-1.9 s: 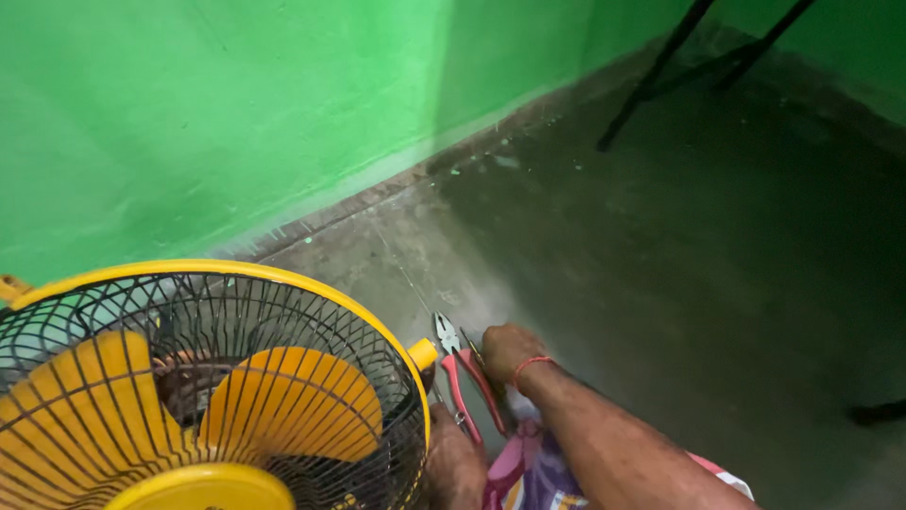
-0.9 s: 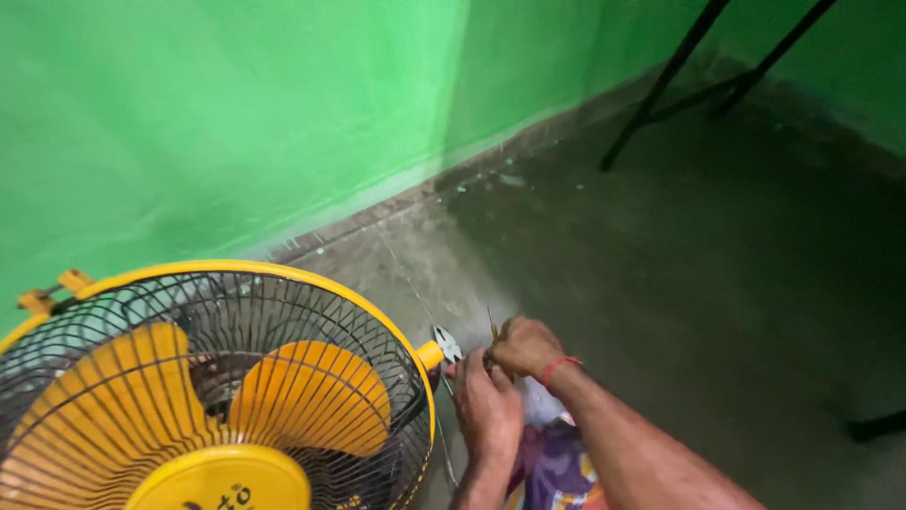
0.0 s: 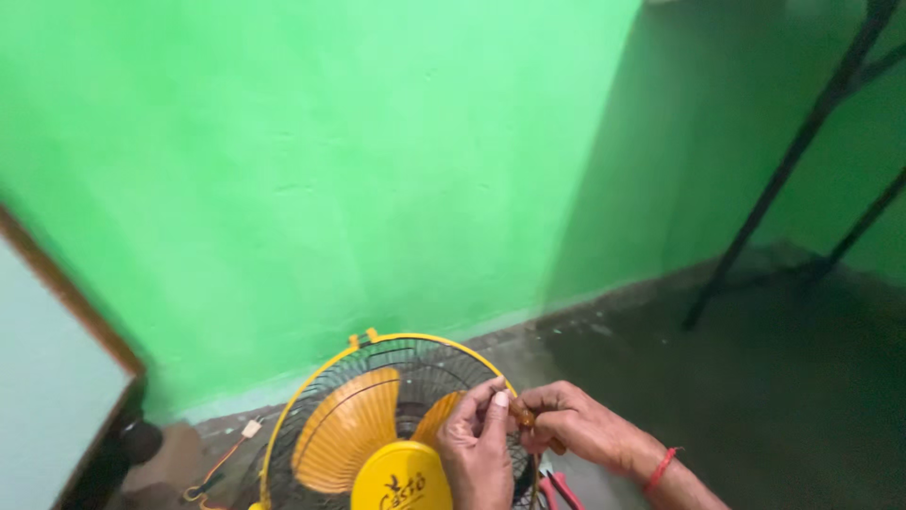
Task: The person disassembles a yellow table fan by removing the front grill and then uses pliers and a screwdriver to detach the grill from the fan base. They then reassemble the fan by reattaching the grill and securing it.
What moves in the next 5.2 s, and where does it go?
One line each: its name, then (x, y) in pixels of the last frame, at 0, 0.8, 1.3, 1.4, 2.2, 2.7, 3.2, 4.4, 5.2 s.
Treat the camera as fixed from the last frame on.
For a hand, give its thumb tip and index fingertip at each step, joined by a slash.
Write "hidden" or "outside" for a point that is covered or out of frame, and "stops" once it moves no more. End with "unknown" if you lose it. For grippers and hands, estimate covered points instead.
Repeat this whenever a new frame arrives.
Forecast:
yellow table fan with black wire grill: (394, 442) (425, 421) (422, 418) (422, 417) (421, 436) (423, 442) (426, 447) (423, 449) (427, 442)
small yellow-handled screwdriver: (522, 414) (467, 337) (431, 327) (431, 328) (452, 334) (469, 365) (468, 373) (459, 370) (465, 364)
left hand: (503, 397)/(504, 385) (369, 339)/(364, 326) (376, 343)/(380, 329) (376, 343)/(379, 328) (392, 352)/(363, 351) (399, 355)/(390, 345) (401, 369)/(408, 356) (389, 366)/(397, 362) (395, 360)/(399, 361)
right hand: (538, 436)/(531, 437) (459, 351)/(446, 328) (438, 330)/(433, 319) (439, 330)/(433, 321) (459, 348)/(463, 338) (475, 380)/(476, 359) (476, 392)/(476, 364) (473, 377)/(466, 365) (472, 376)/(470, 359)

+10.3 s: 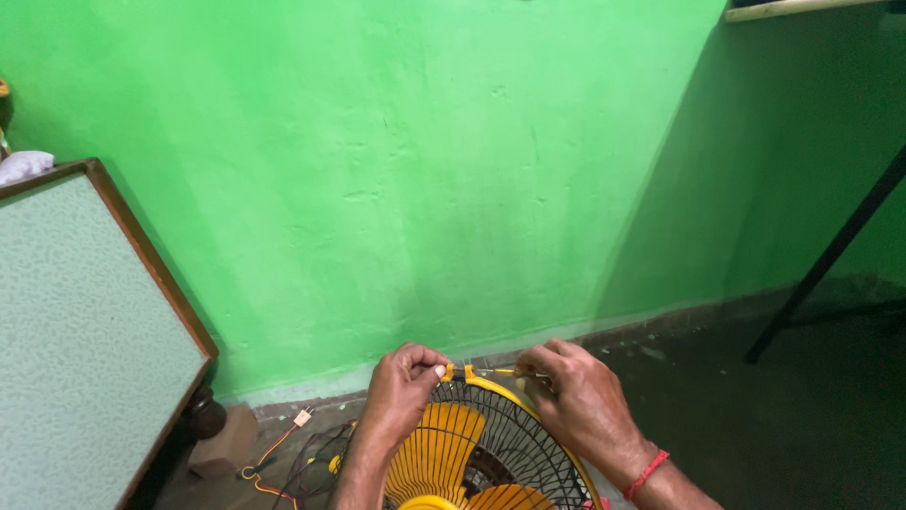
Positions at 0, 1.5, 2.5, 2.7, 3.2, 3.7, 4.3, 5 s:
yellow table fan with black wire grill: (469, 456) (465, 459) (466, 455) (467, 453) (460, 457) (462, 456) (451, 474) (448, 486)
small yellow-handled screwdriver: (515, 373) (511, 375) (507, 377) (502, 372) (494, 377) (543, 397) (519, 375) (493, 406)
left hand: (443, 369)/(447, 363) (442, 373)/(444, 367) (441, 367)/(443, 367) (432, 365)/(435, 367) (431, 372)/(436, 375) (417, 375)/(419, 371) (396, 473)/(346, 436) (365, 449)/(340, 420)
right hand: (529, 382)/(523, 370) (524, 386)/(517, 371) (487, 407)/(517, 379) (476, 428)/(511, 377) (476, 434)/(510, 384) (535, 405)/(539, 404) (513, 386)/(520, 392) (489, 415)/(496, 411)

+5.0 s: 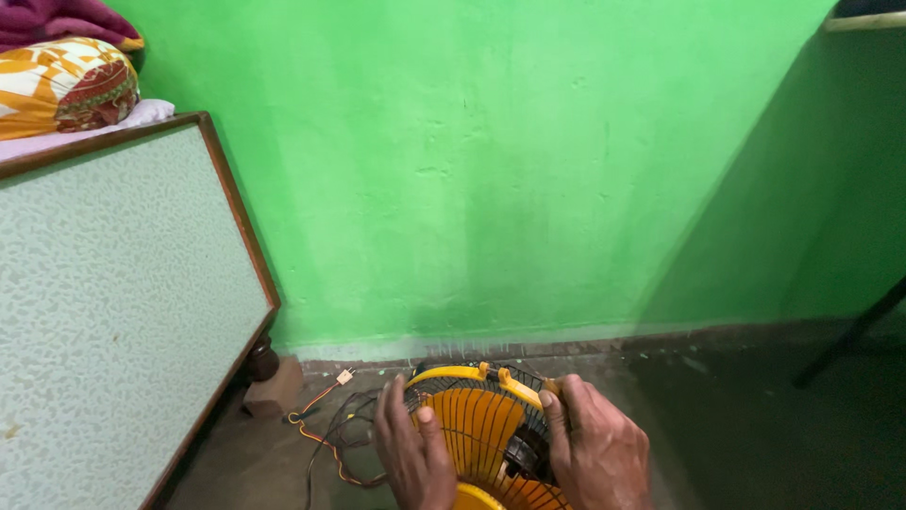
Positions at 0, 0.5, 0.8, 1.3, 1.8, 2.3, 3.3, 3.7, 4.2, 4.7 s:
small yellow-handled screwdriver: (552, 385) (549, 395) (540, 407) (544, 399) (561, 391) (552, 403) (543, 410) (540, 403) stops
left hand: (422, 406)/(397, 378) (482, 394)/(472, 366) (477, 410)/(466, 372) (465, 379)/(480, 376) (460, 374)/(475, 373) (463, 377)/(474, 375) stops
right hand: (548, 393)/(553, 390) (544, 403)/(553, 399) (535, 414)/(547, 405) (536, 416)/(547, 402) (551, 404)/(558, 368) (571, 424)/(570, 402) (557, 423)/(546, 402) (556, 424)/(545, 399) (555, 415)/(544, 402) (558, 412)/(554, 390)

